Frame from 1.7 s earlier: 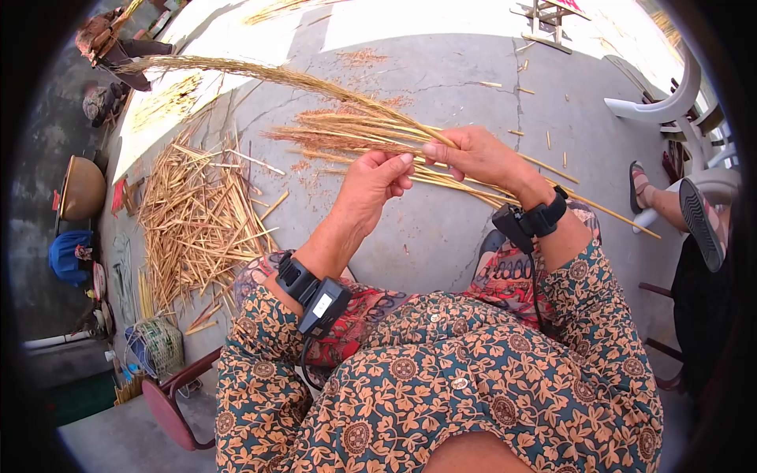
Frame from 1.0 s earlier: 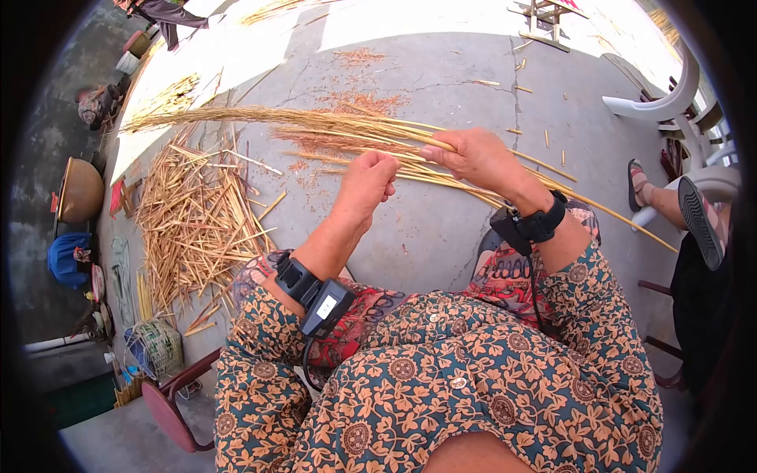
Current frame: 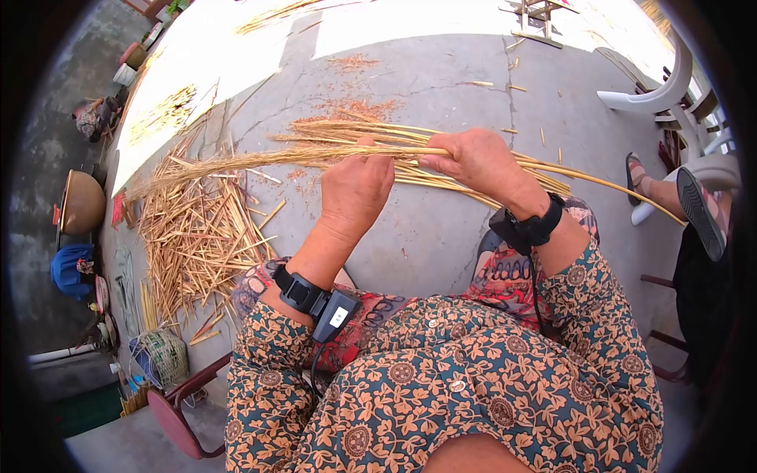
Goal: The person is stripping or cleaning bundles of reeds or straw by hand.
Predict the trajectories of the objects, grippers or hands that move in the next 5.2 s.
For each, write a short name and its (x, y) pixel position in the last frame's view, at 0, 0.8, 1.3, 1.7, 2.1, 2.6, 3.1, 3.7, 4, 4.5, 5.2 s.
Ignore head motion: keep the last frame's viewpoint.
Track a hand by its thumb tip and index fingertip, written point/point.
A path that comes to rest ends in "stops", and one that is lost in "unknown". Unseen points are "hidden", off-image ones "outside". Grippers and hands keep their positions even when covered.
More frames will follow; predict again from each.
small bunch of straw stalks with seed heads: (416, 151) (417, 163) (412, 174) (404, 171) (409, 177) (412, 168) (417, 162) (419, 168) (421, 163) (419, 169) (417, 169)
left hand: (387, 162)/(383, 157) (383, 163)/(373, 162) (398, 185)/(403, 145) (370, 171)/(370, 160) (386, 180)/(385, 151) (375, 173)/(374, 152) (357, 164)/(355, 150) (367, 169)/(366, 164) (344, 157)/(342, 154) (370, 169)/(369, 163) (349, 152)/(347, 151)
right hand: (425, 160)/(439, 154) (442, 150)/(447, 145) (435, 170)/(434, 166) (417, 178)/(426, 165) (418, 175)/(422, 167) (420, 174)/(423, 163) (425, 163)/(430, 159) stops

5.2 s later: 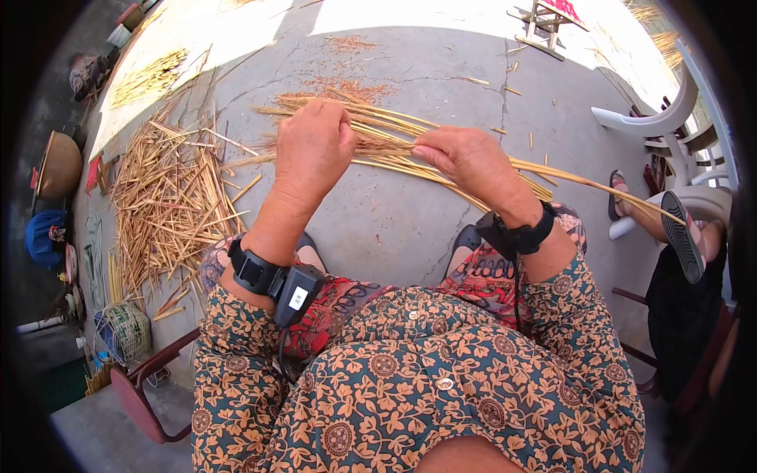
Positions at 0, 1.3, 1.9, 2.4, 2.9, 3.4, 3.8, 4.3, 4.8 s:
small bunch of straw stalks with seed heads: (413, 150) (430, 141) (429, 143) (429, 143) (430, 137) (425, 136) (423, 133) (404, 133) (402, 132)
left hand: (343, 123)/(340, 122) (331, 119)/(325, 113) (351, 130)/(354, 126) (322, 118)/(325, 113) (343, 125)/(342, 117) (321, 118)/(316, 120) (330, 124)/(325, 117) (295, 124)/(292, 116) (282, 124)/(279, 114)
right hand: (418, 152)/(424, 147) (437, 142)/(443, 142) (438, 144)/(443, 143) (436, 144)/(440, 142) (437, 142)/(444, 137) (435, 144)/(441, 138) (432, 140)/(440, 136) (413, 139)/(419, 133) (407, 136)/(413, 137)

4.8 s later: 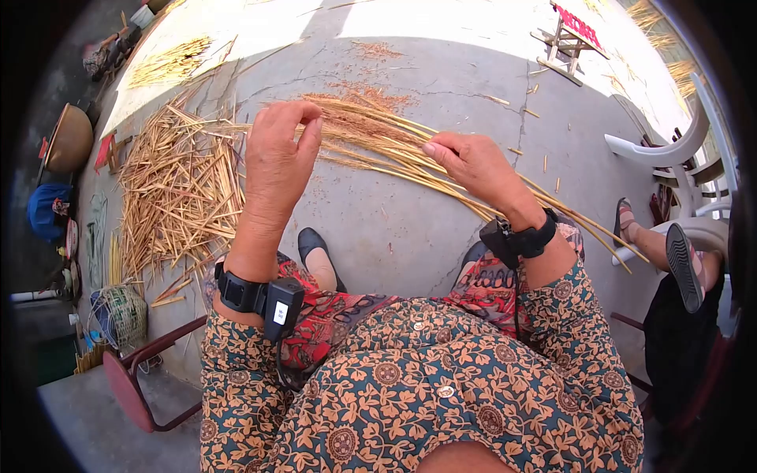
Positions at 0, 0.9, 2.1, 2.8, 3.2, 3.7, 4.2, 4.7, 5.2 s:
small bunch of straw stalks with seed heads: (425, 143) (447, 155) (458, 147) (455, 149) (455, 151) (463, 145) (444, 154) (447, 145) (450, 145)
left hand: (313, 123)/(311, 112) (350, 138)/(353, 133) (372, 128)/(371, 130) (372, 136)/(371, 139) (370, 144)/(369, 153) (354, 126)/(359, 137) (389, 127)/(393, 124) (390, 132)/(393, 129) (409, 144)/(403, 138)
right hand: (430, 148)/(435, 149) (450, 154)/(457, 170) (461, 145)/(468, 168) (460, 145)/(472, 169) (456, 151)/(464, 167) (468, 145)/(470, 163) (445, 161)/(445, 154) (452, 148)/(446, 150) (455, 146)/(456, 149)

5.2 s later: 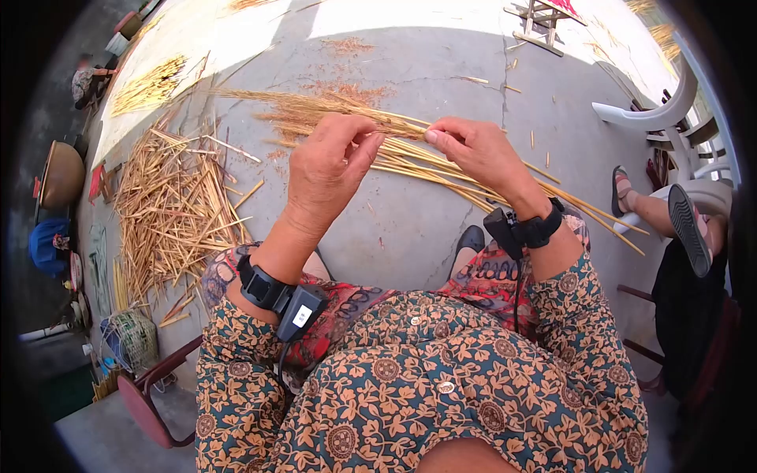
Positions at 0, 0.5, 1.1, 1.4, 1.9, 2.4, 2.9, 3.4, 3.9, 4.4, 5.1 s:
left hand: (379, 139)/(373, 134) (372, 138)/(374, 132) (341, 122)/(345, 107) (337, 119)/(338, 110) (364, 112)/(369, 123) (368, 122)/(379, 124) (398, 134)/(396, 137) (395, 130)/(393, 138) (398, 132)/(394, 138) (395, 136)/(395, 139) (378, 125)/(381, 134)

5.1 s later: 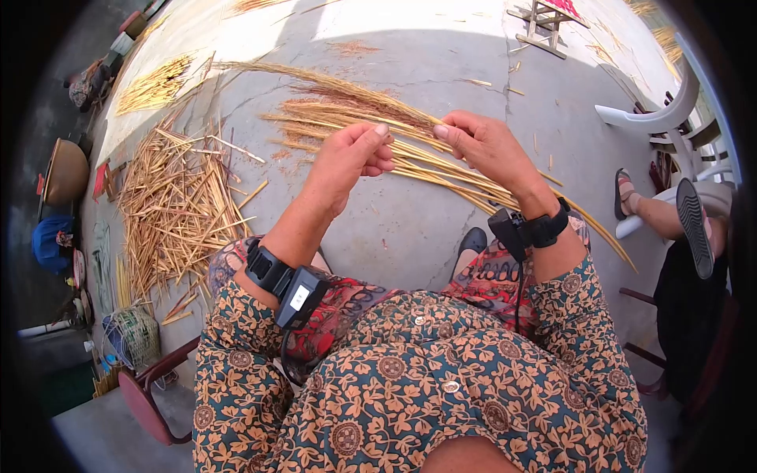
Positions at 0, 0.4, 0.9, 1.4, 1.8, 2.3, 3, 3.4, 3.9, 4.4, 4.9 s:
small bunch of straw stalks with seed heads: (435, 124) (432, 135) (428, 132) (423, 130) (415, 137) (420, 133) (430, 132) (434, 131) (431, 131) stops
left hand: (383, 127)/(386, 136) (365, 114)/(373, 116) (359, 105)/(375, 123) (392, 134)/(394, 123) (390, 137)/(386, 135) (386, 134)/(383, 129) (363, 108)/(353, 109) (385, 126)/(388, 131) (384, 129)/(388, 131) (377, 124)/(379, 111) (373, 124)/(371, 121)
right hand: (439, 130)/(446, 140) (433, 142)/(433, 141) (433, 138)/(429, 130) (430, 138)/(429, 128) (422, 147)/(424, 136) (426, 145)/(427, 134) (435, 136)/(436, 132) (440, 129)/(444, 135) (435, 135)/(436, 134) (434, 135)/(440, 130) (431, 142)/(438, 135)

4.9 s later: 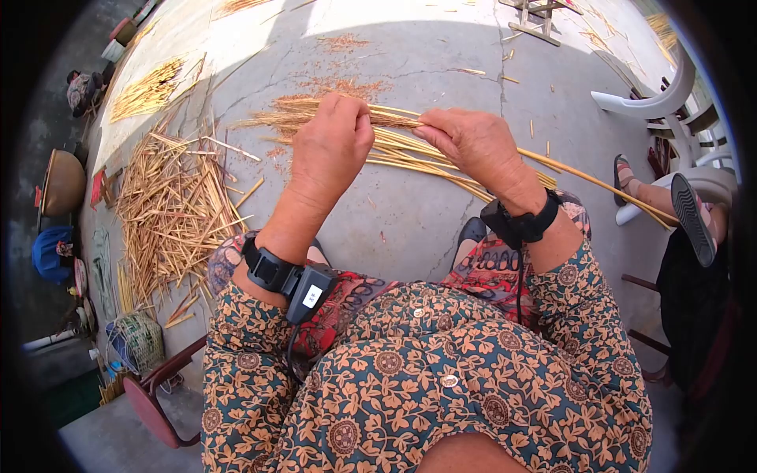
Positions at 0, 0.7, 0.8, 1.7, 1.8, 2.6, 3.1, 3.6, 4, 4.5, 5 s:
small bunch of straw stalks with seed heads: (418, 122) (441, 104) (439, 105) (394, 101) (397, 101) (387, 57) (438, 76) (446, 93) (458, 93) (465, 99) (460, 91)
left hand: (364, 116)/(361, 113) (359, 94)/(348, 78) (393, 100)/(389, 97) (311, 47)/(322, 51) (309, 47)/(323, 52) (263, 45)/(277, 42) (311, 33)/(331, 28) (362, 44)/(374, 42) (353, 33)/(387, 34) (358, 35)/(368, 28) (410, 54)/(413, 47)
right hand: (423, 132)/(430, 125) (447, 113)/(457, 109) (440, 119)/(451, 113) (611, 133)/(604, 133) (650, 167)/(646, 158) (623, 174)/(620, 165) (490, 121)/(487, 97) (483, 119)/(475, 121) (476, 104)/(469, 116) (480, 107)/(470, 120) (464, 93)/(457, 96)

